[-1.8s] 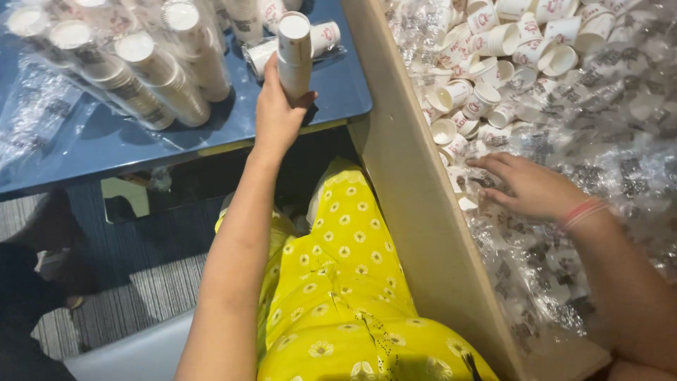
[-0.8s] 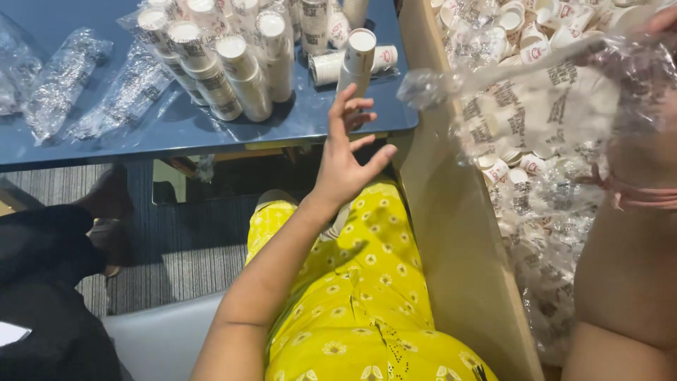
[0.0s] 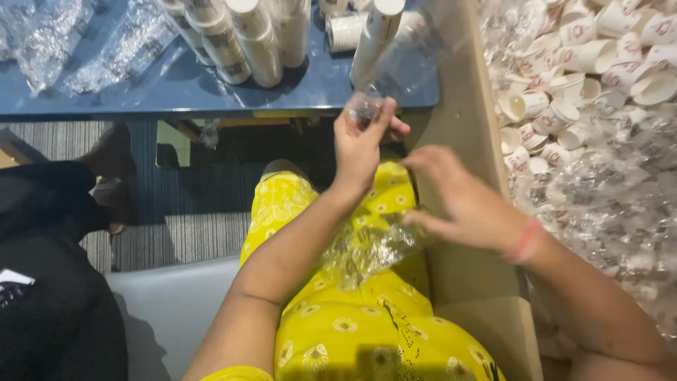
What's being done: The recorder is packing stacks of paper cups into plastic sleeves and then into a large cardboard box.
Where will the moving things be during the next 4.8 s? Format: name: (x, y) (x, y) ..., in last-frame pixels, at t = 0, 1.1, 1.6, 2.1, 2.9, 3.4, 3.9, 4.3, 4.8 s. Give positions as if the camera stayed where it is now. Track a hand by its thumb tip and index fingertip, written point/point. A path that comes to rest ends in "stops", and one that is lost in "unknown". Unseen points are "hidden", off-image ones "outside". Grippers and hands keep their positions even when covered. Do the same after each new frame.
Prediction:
clear plastic sleeve: (381, 106) (386, 99) (334, 85) (355, 115) (367, 126) (347, 120) (339, 111) (346, 12) outside
left hand: (394, 105)/(395, 107) (354, 154)/(347, 149) (362, 73)/(372, 43) (341, 84)/(345, 83) (372, 97)/(369, 36) (363, 89)/(357, 65) (370, 79)/(375, 65) (385, 8)/outside (372, 5)/outside
right hand: (406, 219)/(409, 161) (425, 52)/(432, 43) (369, 74)/(379, 42) (373, 69)/(373, 58) (388, 57)/(395, 62) (402, 38)/(407, 31) (407, 49)/(397, 46) (428, 5)/outside (410, 12)/outside

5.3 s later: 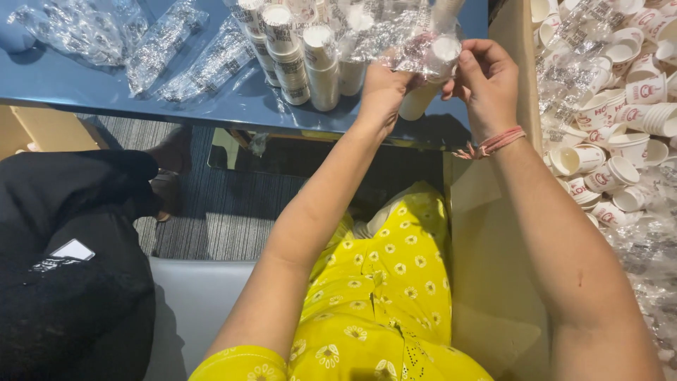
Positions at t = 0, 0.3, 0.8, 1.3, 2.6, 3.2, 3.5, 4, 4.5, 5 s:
tall stack of white paper cups: (429, 78) (429, 78) (439, 72) (408, 77) (403, 50) (410, 71) (407, 90) (389, 100) (391, 122) (410, 95)
clear plastic sleeve: (400, 42) (426, 40) (445, 58) (450, 49) (421, 40) (418, 67) (414, 86) (395, 95) (392, 118) (407, 97)
left hand: (422, 67)/(428, 60) (414, 62)/(419, 50) (410, 82)/(416, 72) (406, 86)/(411, 69) (428, 66)/(436, 53) (398, 67)/(448, 78) (359, 115)/(369, 117) (399, 113)/(380, 69) (394, 96)/(388, 76) (390, 100)/(395, 77)
right hand: (467, 50)/(462, 49) (455, 61)/(452, 53) (439, 98)/(434, 80) (427, 103)/(434, 89) (453, 81)/(457, 65) (439, 76)/(440, 70) (452, 61)/(457, 70) (431, 82)/(436, 83) (414, 102)/(419, 86) (466, 55)/(442, 68)

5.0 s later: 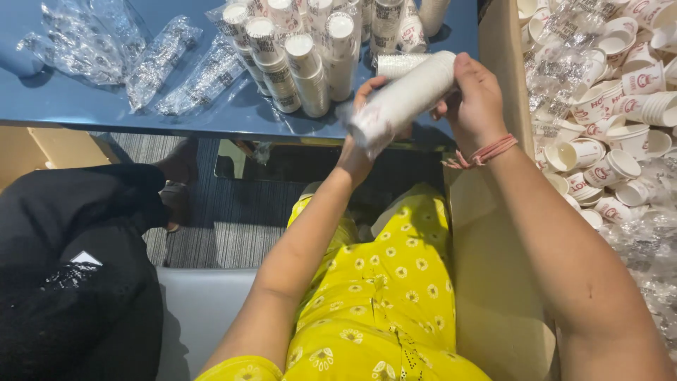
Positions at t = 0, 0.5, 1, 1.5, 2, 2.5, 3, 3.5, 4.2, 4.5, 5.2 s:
tall stack of white paper cups: (404, 98) (375, 71) (379, 66) (379, 66) (405, 64) (395, 34) (377, 55) (378, 49) stops
clear plastic sleeve: (402, 101) (375, 69) (380, 64) (380, 64) (407, 62) (396, 34) (377, 55) (378, 49) stops
white paper cup with red print: hidden hidden hidden hidden (558, 186) (577, 250) (568, 237) (605, 216) outside outside outside
white paper cup with red print: hidden hidden hidden hidden hidden hidden hidden hidden hidden (544, 245) outside
left hand: (384, 104)/(389, 82) (383, 111)/(357, 82) (375, 121)/(349, 92) (419, 138)/(414, 106) (457, 93)/(455, 59) (386, 75)/(369, 36) (382, 86)/(357, 66) (509, 167)/(513, 129) outside/(676, 129) outside outside
right hand: (457, 55)/(434, 70) (404, 102)/(401, 93) (424, 97)/(422, 88) (583, 190)/(584, 139) (573, 205)/(569, 170) (573, 267)/(578, 229) (565, 255)/(576, 216) (596, 231)/(616, 201) (531, 253)/(534, 227) (549, 255)/(545, 222) outside

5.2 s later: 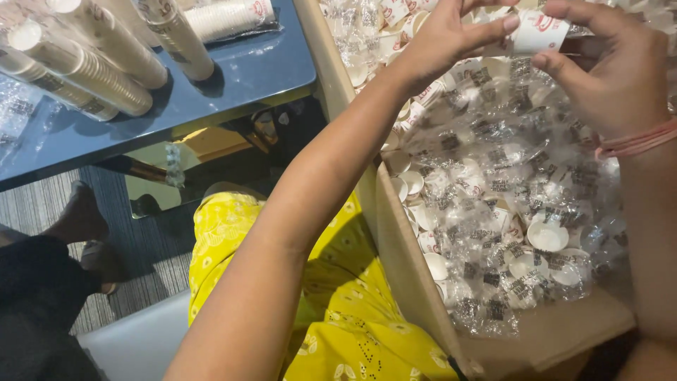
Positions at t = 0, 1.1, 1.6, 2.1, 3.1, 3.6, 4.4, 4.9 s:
white paper cup with red print: (499, 29) (479, 14) hidden hidden hidden hidden hidden (484, 20)
white paper cup with red print: (540, 32) (495, 9) hidden hidden hidden hidden hidden hidden
white paper cup with red print: hidden hidden hidden (473, 89) (461, 85) (493, 65) (534, 17) (538, 20)
left hand: (505, 23)/outside (472, 7)/(466, 5) unknown
right hand: (539, 56)/(548, 15) (439, 162)/(426, 116) (512, 74)/(523, 45) (467, 130)/(463, 113) (470, 109)/(471, 69) (498, 72)/(495, 56) (552, 9)/(555, 1) (516, 37)/(533, 11)

